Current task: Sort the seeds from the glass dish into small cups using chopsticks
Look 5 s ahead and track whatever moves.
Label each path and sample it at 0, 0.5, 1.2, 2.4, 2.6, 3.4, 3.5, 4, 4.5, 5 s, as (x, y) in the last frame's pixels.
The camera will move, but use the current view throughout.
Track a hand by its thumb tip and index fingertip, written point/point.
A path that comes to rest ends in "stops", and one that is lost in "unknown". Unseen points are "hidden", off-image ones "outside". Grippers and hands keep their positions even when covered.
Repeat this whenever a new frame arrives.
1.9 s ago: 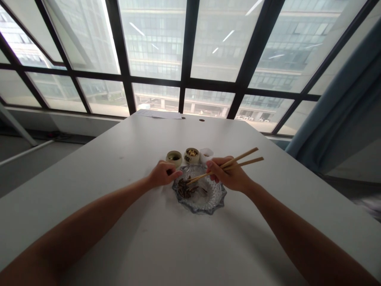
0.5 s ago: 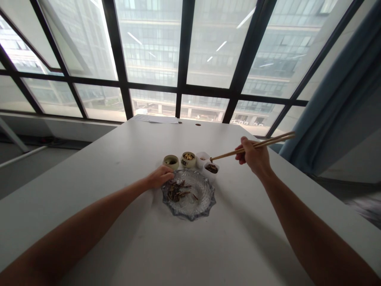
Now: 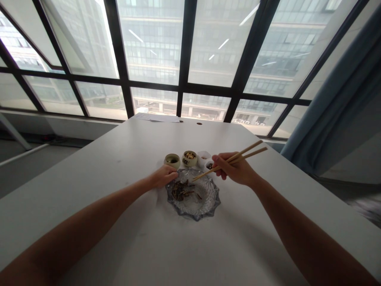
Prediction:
pair of wooden chopsticks: (229, 163) (214, 174) (214, 176) (211, 178) (212, 173) (211, 171) (212, 171) (211, 176) stops
left hand: (178, 175)/(169, 178) (178, 174)/(169, 179) (177, 166)/(170, 150) (176, 169)/(174, 153) (176, 169)/(173, 153) (177, 169)/(175, 154) (177, 169)/(175, 154) (175, 170)/(175, 154) (176, 170)/(176, 155) (179, 170)/(175, 154)
right hand: (212, 158)/(214, 169) (197, 174)/(205, 186) (196, 175)/(203, 187) (194, 178)/(199, 187) (196, 172)/(202, 183) (198, 166)/(197, 171) (199, 167)/(197, 170) (195, 172)/(196, 183) stops

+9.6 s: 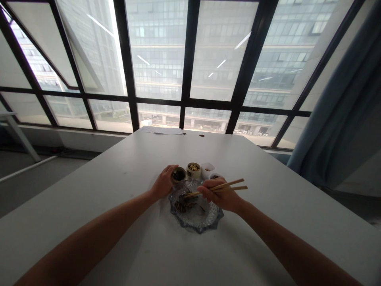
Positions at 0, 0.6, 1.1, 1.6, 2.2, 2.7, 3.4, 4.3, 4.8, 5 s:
pair of wooden chopsticks: (214, 191) (215, 188) (216, 189) (221, 178) (221, 180) (217, 186) (217, 188) (252, 164) (245, 165) (225, 175)
right hand: (198, 188)/(206, 199) (200, 185)/(205, 198) (200, 187)/(207, 200) (213, 168)/(206, 175) (208, 173)/(209, 187) (201, 180)/(210, 194) (199, 188)/(205, 196) (236, 153)/(232, 164) (229, 156)/(227, 171) (211, 169)/(213, 183)

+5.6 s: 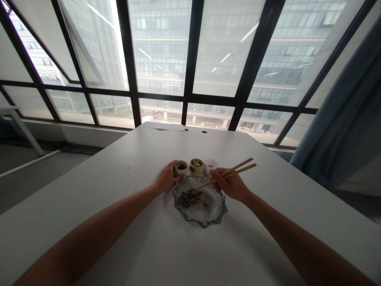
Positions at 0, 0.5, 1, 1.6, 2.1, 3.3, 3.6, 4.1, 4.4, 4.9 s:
pair of wooden chopsticks: (224, 176) (253, 159) (229, 176) (237, 163) (253, 160) (254, 159) (250, 161) (221, 176) (219, 180) (219, 180)
right hand: (210, 169)/(211, 181) (238, 151)/(240, 165) (212, 173)/(220, 186) (231, 148)/(231, 165) (235, 150)/(234, 163) (235, 152)/(235, 165) (231, 153)/(229, 168) (206, 170)/(208, 182) (205, 174)/(207, 186) (205, 174)/(205, 185)

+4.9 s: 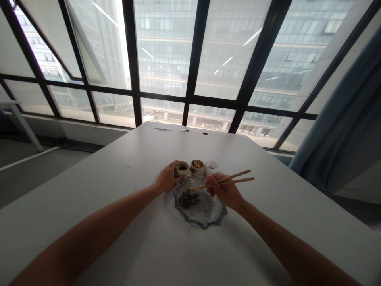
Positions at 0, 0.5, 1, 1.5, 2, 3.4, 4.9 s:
pair of wooden chopsticks: (220, 182) (225, 174) (220, 183) (228, 178) (225, 182) (221, 186) (234, 176)
right hand: (207, 175)/(206, 187) (221, 161)/(215, 175) (207, 177)/(204, 180) (217, 169)/(214, 182) (211, 178)/(216, 191) (207, 178)/(207, 190) (228, 165)/(218, 171)

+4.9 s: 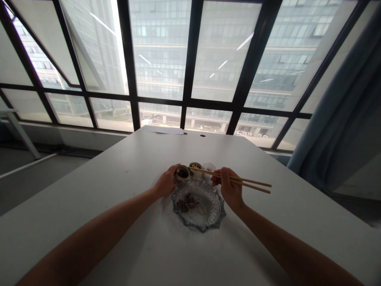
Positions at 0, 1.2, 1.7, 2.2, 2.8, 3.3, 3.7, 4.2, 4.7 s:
pair of wooden chopsticks: (230, 178) (218, 185) (219, 179) (256, 166) (227, 181) (230, 171) (245, 165) (225, 181) (219, 186)
right hand: (224, 167)/(215, 173) (204, 182)/(208, 193) (210, 171)/(207, 181) (235, 158)/(234, 169) (212, 178)/(215, 191) (223, 159)/(222, 174) (230, 158)/(232, 171) (210, 177)/(211, 188) (203, 184)/(206, 194)

